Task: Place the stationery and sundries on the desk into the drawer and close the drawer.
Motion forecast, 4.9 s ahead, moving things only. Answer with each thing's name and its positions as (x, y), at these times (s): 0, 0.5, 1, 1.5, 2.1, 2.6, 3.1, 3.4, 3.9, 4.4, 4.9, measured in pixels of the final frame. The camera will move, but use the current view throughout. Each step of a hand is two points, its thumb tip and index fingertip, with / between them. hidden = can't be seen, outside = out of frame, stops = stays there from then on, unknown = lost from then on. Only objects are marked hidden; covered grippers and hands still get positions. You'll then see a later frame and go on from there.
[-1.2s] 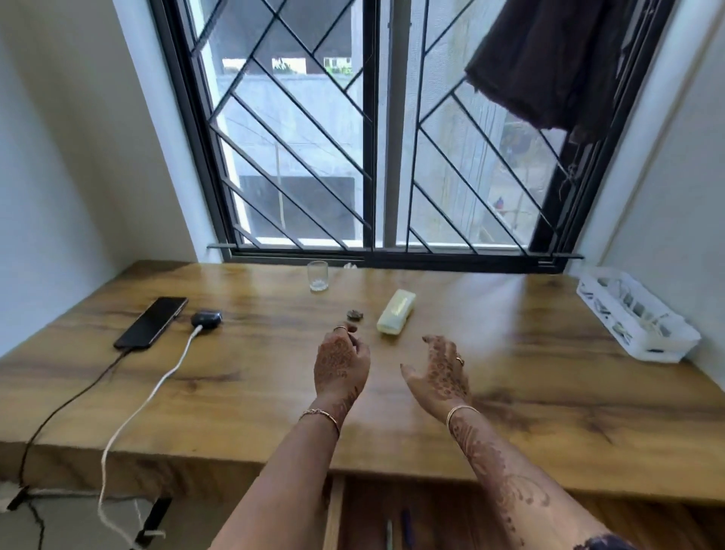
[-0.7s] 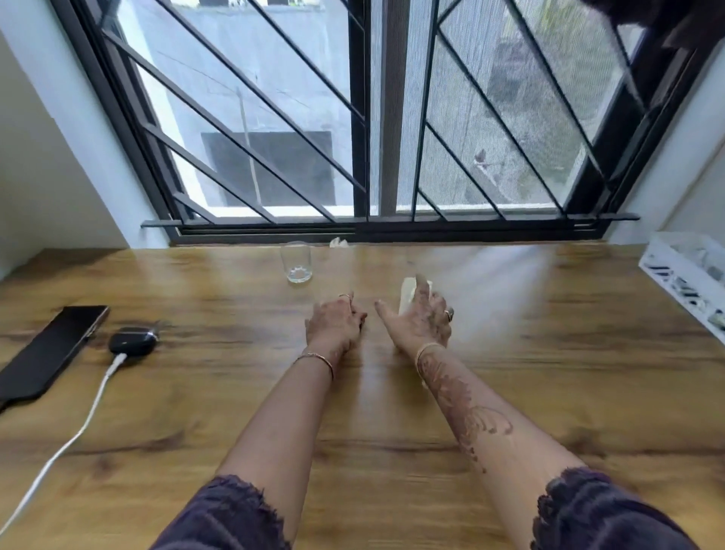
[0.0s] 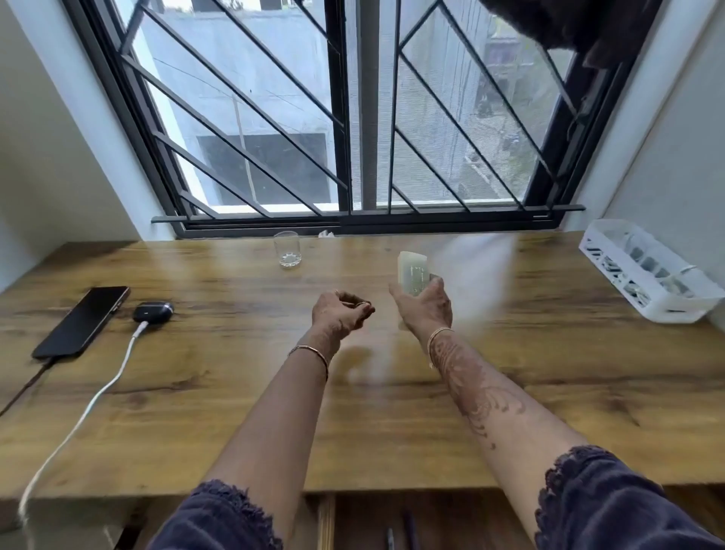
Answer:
pale yellow plastic case: (412, 284) (534, 519) outside outside outside outside stops
small dark metal clips: (362, 305) (471, 515) outside outside outside stops
small clear glass: (288, 248) (288, 248) (288, 248) (288, 248) (288, 248) (288, 248) (288, 248) (288, 248) (287, 248) (313, 245) (532, 446)
left hand: (372, 312)/(368, 310) (472, 513)/(473, 513) outside outside/(477, 541) (484, 547)/(475, 523) (435, 505)/(433, 487) (302, 340)/(286, 322) (284, 274)/(267, 268) (281, 257)/(286, 254) (329, 259)/(313, 242) (553, 471)/(513, 418)
right hand: (398, 283)/(427, 281) (534, 470)/(514, 468) outside outside outside (495, 527)/(541, 470) (316, 337)/(351, 304) (292, 274)/(314, 254) (280, 259)/(296, 238) (307, 263)/(327, 238) (518, 485)/(538, 417)

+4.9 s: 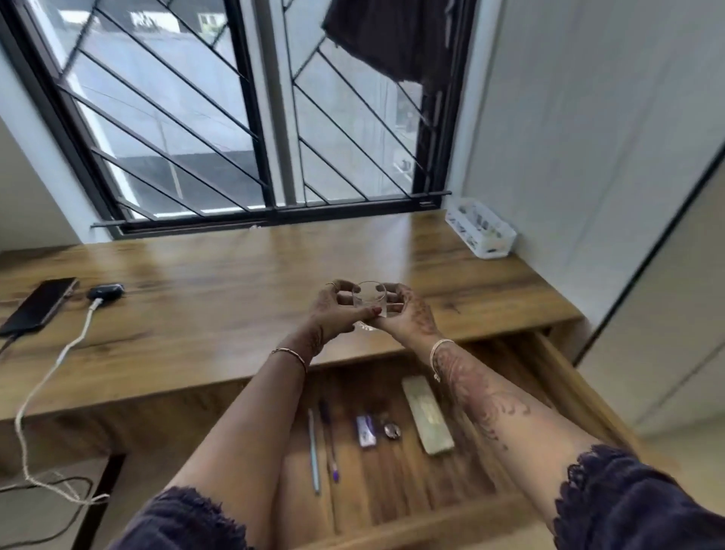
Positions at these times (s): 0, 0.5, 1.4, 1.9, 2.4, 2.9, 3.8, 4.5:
small clear glass: (369, 305) (464, 377) (477, 395) (471, 404) (471, 404) (471, 404) hidden hidden
wooden drawer: (436, 437) (436, 437) (436, 437) (436, 437) (435, 407) (432, 399) (411, 377) (408, 377)
left hand: (377, 313)/(361, 295) (479, 396)/(455, 369) (480, 408)/(457, 379) (463, 442)/(446, 429) (408, 542)/outside (383, 524)/(386, 513) (366, 389)/(361, 381) (359, 384)/(359, 376)
right hand: (359, 321)/(374, 292) (465, 396)/(472, 367) (475, 416)/(496, 379) (468, 439)/(502, 413) (471, 498)/(549, 508) (470, 479)/(517, 496) (444, 339)/(449, 366) (417, 330)/(446, 364)

